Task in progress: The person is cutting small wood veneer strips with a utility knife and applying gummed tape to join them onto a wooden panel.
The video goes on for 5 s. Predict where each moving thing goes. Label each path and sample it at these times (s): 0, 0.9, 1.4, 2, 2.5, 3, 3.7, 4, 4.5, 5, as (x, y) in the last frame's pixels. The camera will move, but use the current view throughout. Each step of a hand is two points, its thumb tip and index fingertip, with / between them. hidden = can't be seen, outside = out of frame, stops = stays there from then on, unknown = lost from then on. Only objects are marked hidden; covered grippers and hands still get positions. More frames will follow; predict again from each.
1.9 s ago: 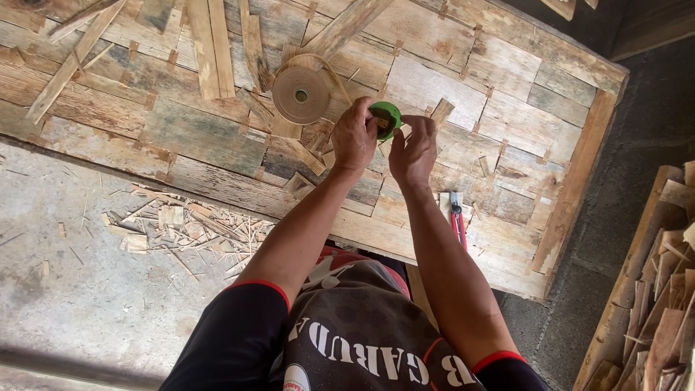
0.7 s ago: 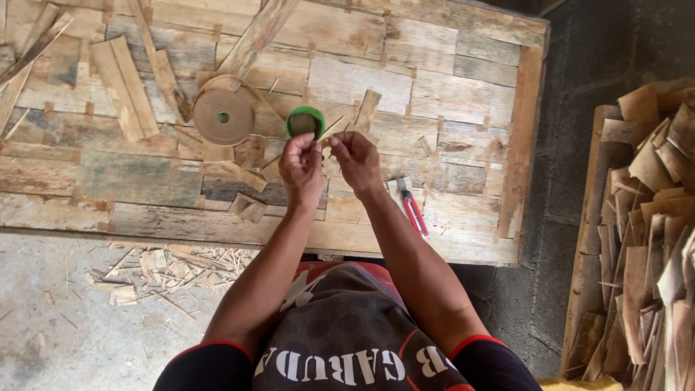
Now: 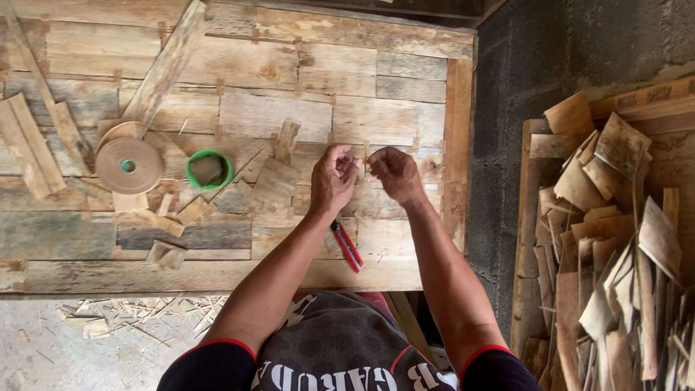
large square veneer piece: (274, 182) (274, 182) (274, 182) (274, 182) (274, 182) (274, 182) (274, 182) (274, 182) (274, 182) (294, 178)
piece of brown gummed tape: (364, 163) (393, 83) (394, 85) (392, 88) hidden hidden hidden hidden hidden hidden
left hand: (358, 160)/(352, 149) (406, 131)/(387, 106) (402, 128)/(386, 104) (399, 121)/(389, 101) (389, 115)/(390, 103) (390, 112)/(392, 93) (391, 128)/(381, 96) (345, 238)/(337, 221) (226, 272)/(212, 265) (181, 281)/(157, 272)
right hand: (372, 158)/(372, 161) (401, 81)/(403, 91) (398, 84)/(401, 90) (396, 85)/(403, 88) (410, 104)/(395, 75) (403, 102)/(396, 74) (403, 115)/(401, 77) (416, 112)/(406, 78) (324, 205)/(325, 171) (311, 168)/(314, 157)

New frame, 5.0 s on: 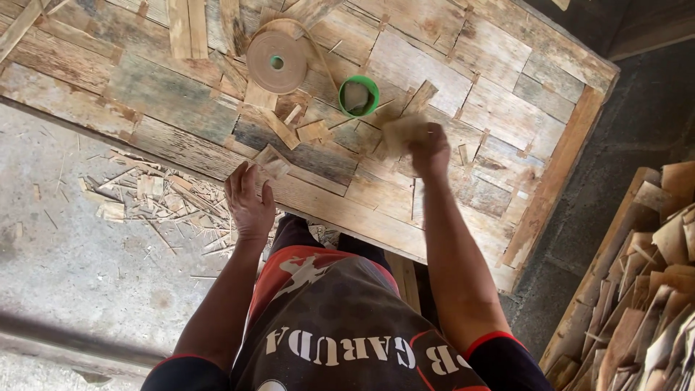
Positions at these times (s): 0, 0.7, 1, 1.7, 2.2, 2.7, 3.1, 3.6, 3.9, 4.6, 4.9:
long narrow veneer strip: (418, 101) (418, 101) (418, 101) (421, 110) (458, 171) (339, 134) (357, 124) (463, 112) (431, 119) (248, 146) (384, 141)
large square veneer piece: (403, 135) (405, 110) (405, 107) (412, 116) (404, 151) (404, 151) (404, 151) (404, 151) (401, 148) (253, 185) (193, 197)
small weathered veneer piece: (270, 163) (270, 163) (263, 161) (260, 158) (279, 154) (309, 159) (278, 162) (238, 189) (248, 197) hidden hidden
left hand: (266, 182)/(255, 163) (250, 165)/(239, 151) (275, 170)/(256, 145) (255, 148)/(254, 148) (273, 149)/(275, 144) (302, 156)/(308, 151) (274, 159)/(280, 155) (227, 183)/(231, 178) (238, 188)/(241, 181) (269, 184)/(270, 184) (196, 196)/(183, 188)
right hand: (421, 133)/(423, 125) (392, 130)/(428, 118) (394, 129)/(436, 117) (422, 146)/(430, 145) (435, 184)/(447, 185) (345, 173)/(349, 158) (360, 156)/(359, 149) (463, 142)/(460, 140) (404, 167)/(430, 144) (283, 183)/(282, 184) (386, 180)/(374, 183)

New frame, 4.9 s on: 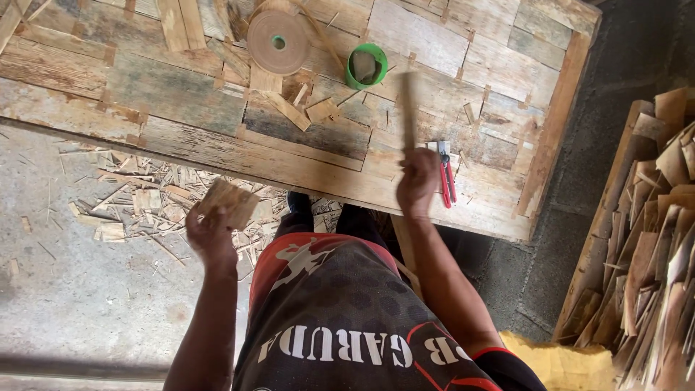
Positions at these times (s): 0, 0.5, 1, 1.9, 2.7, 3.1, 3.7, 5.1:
red utility knife: (446, 177) (446, 177) (461, 177) (498, 186) stops
long narrow veneer strip: (408, 117) (508, 156) (492, 153) stops
pale rectangular veneer piece: (437, 154) (437, 154) (437, 154) (437, 154) (437, 154) (441, 166) (390, 176) (293, 223)
left hand: (223, 206)/(207, 202) (223, 208)/(201, 220) (272, 215)/(263, 214) (302, 225)/(288, 221) (330, 216)/(317, 211) (366, 200)/(349, 189) (404, 175)/(400, 174) (299, 214)/(296, 207)
right hand: (412, 156)/(402, 160) (494, 181)/(499, 179) (442, 186)/(455, 182) (471, 166)/(472, 165) (444, 172)/(454, 163) (447, 169)/(457, 167) (408, 183)/(413, 178) (464, 115)/(465, 114)

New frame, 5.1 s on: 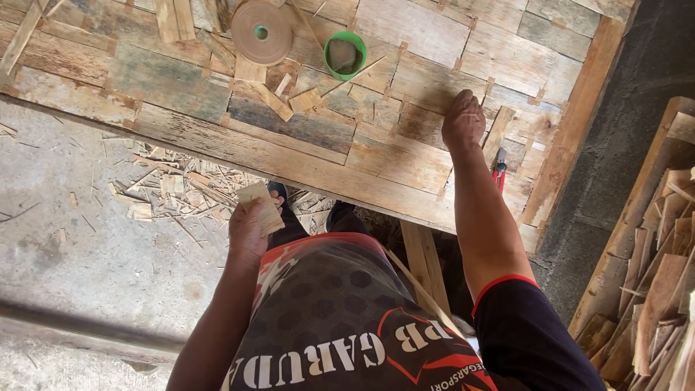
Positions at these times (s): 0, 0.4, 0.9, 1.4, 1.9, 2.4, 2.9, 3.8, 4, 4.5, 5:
pale rectangular veneer piece: (260, 207) (261, 197) (182, 212) (166, 183) hidden hidden hidden hidden hidden hidden hidden
tan rectangular veneer scrap: (305, 101) (305, 101) (305, 101) (334, 99) (364, 97) (367, 105) (268, 150) hidden hidden hidden hidden
thin wood sliver: (353, 76) (353, 76) (353, 76) (353, 76) (331, 90) hidden hidden hidden hidden hidden hidden
left hand: (261, 199)/(262, 191) (262, 188)/(267, 182) (174, 204)/(184, 194) (126, 187)/(148, 189) (229, 115)/(224, 112) (278, 89)/(272, 74) (242, 145)/(245, 143) (115, 170)/(121, 192) (143, 156)/(104, 161) (204, 174)/(167, 138) (205, 177)/(170, 138)
right hand: (459, 106)/(462, 105) (309, 164)/(304, 169) (299, 101)/(282, 89) (303, 97)/(304, 107) (344, 100)/(344, 94) (352, 96)/(354, 104) (235, 150)/(244, 150) (383, 187)/(380, 185) (379, 180)/(385, 187) (380, 132)/(390, 127) (371, 108)/(373, 121)

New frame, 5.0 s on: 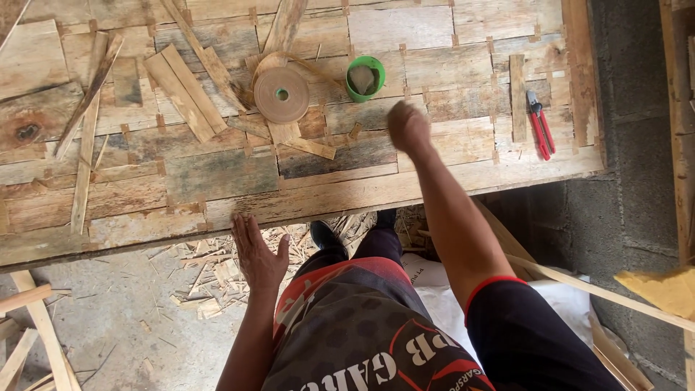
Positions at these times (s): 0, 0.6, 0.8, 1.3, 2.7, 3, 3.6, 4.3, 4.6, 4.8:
piece of brown gummed tape: (355, 130) (355, 130) (355, 133) (353, 140) (383, 93) (379, 83) (374, 86) (383, 80) stops
left hand: (289, 235)/(246, 215) (274, 234)/(241, 216) (273, 235)/(239, 219) (296, 207)/(287, 197) (381, 91)/(376, 97) (371, 75)/(365, 76) (372, 77)/(346, 74) (375, 74)/(367, 58) (374, 77)/(369, 56) (375, 72)/(369, 48)
right hand: (394, 111)/(400, 121) (365, 150)/(365, 154) (360, 135)/(365, 128) (360, 135)/(358, 135) (388, 90)/(392, 86) (386, 85)/(393, 78) (384, 90)/(394, 82) (390, 79)/(401, 74) (396, 80)/(401, 70) (399, 97)/(388, 73)

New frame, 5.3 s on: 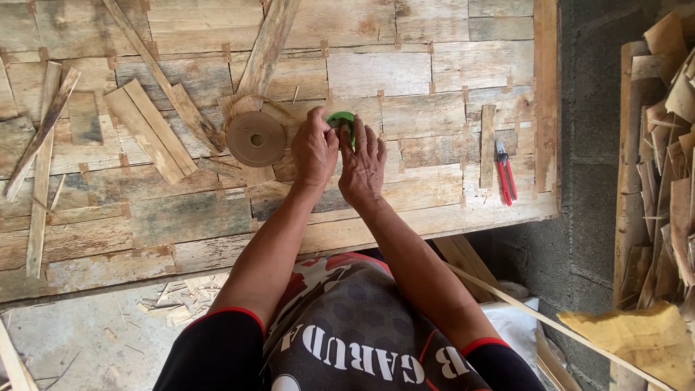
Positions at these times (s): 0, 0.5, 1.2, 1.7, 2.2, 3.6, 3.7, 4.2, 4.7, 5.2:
piece of brown gummed tape: (346, 149) (349, 162) (386, 212) (381, 216) stops
left hand: (331, 128)/(325, 107) (341, 162)/(327, 144) (379, 254)/(376, 243) (375, 253)/(378, 234) (375, 250)/(380, 230) (387, 257)/(377, 229) (387, 257)/(377, 228) (386, 259)/(382, 225) (389, 262)/(383, 226) (389, 264)/(383, 228)
right hand: (348, 161)/(346, 124) (359, 161)/(361, 155) (390, 218)/(391, 220) (381, 209)/(384, 212) (379, 208)/(383, 209) (378, 206)/(381, 207) (379, 206)/(381, 207) (382, 205)/(379, 203) (385, 200)/(391, 197) (377, 203)/(395, 196)

